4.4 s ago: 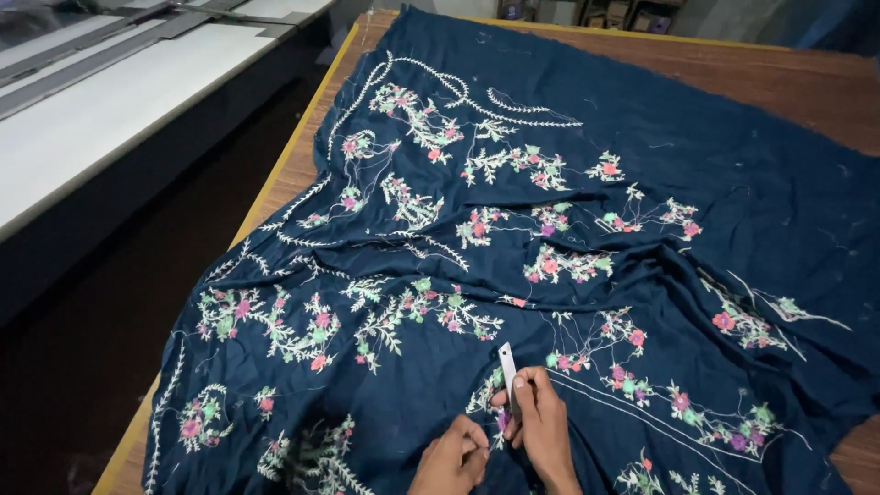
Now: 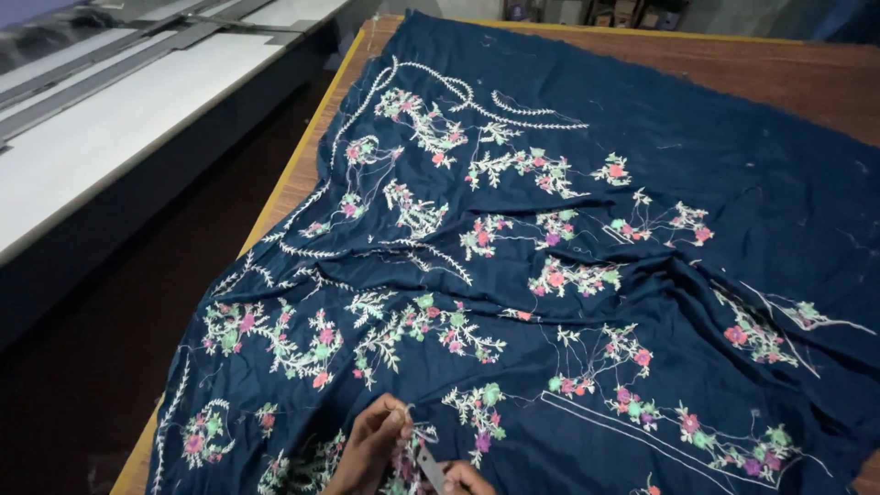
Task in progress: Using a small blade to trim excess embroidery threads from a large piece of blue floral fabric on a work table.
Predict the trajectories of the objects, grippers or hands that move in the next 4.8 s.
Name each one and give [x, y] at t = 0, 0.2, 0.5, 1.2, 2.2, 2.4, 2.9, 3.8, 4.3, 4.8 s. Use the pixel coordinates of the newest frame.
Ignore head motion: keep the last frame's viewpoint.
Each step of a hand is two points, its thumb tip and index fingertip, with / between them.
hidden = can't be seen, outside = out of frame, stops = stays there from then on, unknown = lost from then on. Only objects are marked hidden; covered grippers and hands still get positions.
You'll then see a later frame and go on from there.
blue floral embroidered fabric: [509, 271] [508, 268] [512, 268] [511, 268] [509, 272] [506, 276] [521, 282] [538, 277] [544, 276] [546, 274]
small metal blade: [432, 470] [430, 461] [427, 465] [433, 446] [697, 443] [759, 431] [731, 355] [611, 347] [616, 335] [630, 325]
left hand: [405, 409]/[404, 423] [410, 414]/[409, 429] [426, 417]/[428, 433] [420, 408]/[422, 432] [326, 394]/[328, 399] [334, 365]/[335, 367] [353, 293]/[350, 297] [580, 430]/[586, 427] [608, 425]/[608, 432] [624, 409]/[619, 425]
right hand: [443, 480]/[434, 481] [442, 472]/[445, 489] [437, 472]/[442, 486] [437, 456]/[435, 468] [698, 466]/[692, 461] [761, 448]/[754, 451] [732, 360]/[731, 369] [624, 358]/[629, 372] [625, 341]/[634, 357] [645, 342]/[638, 351]

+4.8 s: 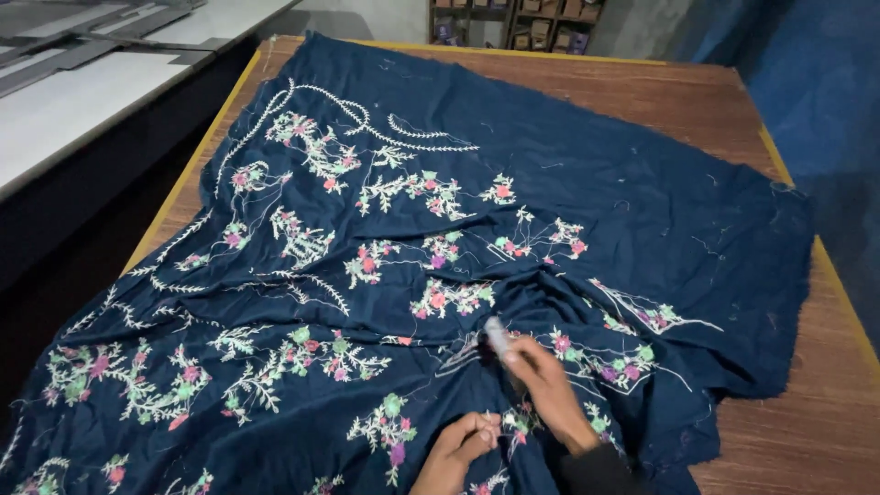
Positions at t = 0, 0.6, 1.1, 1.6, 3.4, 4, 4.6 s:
small metal blade: [499, 341] [511, 430] [520, 442] [454, 477] [476, 452] [458, 376] [476, 334]
left hand: [493, 425]/[491, 442] [489, 435]/[486, 451] [481, 437]/[485, 442] [443, 410]/[445, 418] [431, 389]/[435, 405] [479, 479]/[477, 459] [509, 435]/[501, 426]
right hand: [511, 357]/[507, 365] [515, 445]/[514, 466] [524, 447]/[526, 465] [467, 494]/outside [488, 472]/[486, 486] [464, 375]/[471, 390] [486, 338]/[482, 350]

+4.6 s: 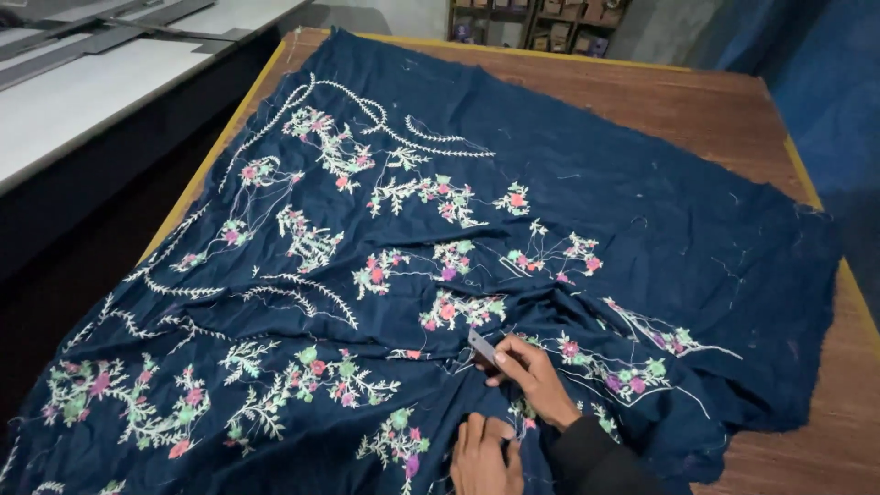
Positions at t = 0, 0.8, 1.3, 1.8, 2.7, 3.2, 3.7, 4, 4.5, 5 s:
small metal blade: [485, 351] [486, 344] [487, 344] [487, 348] hidden hidden hidden [519, 436] [520, 432] [541, 423]
left hand: [515, 452]/[508, 443] [520, 455]/[506, 442] [503, 432]/[499, 436] [511, 431]/[505, 440] [501, 443]/[489, 445] [506, 438]/[494, 444] [506, 439]/[494, 441] [506, 446]/[498, 447] [509, 452]/[502, 450] [512, 459]/[511, 452]

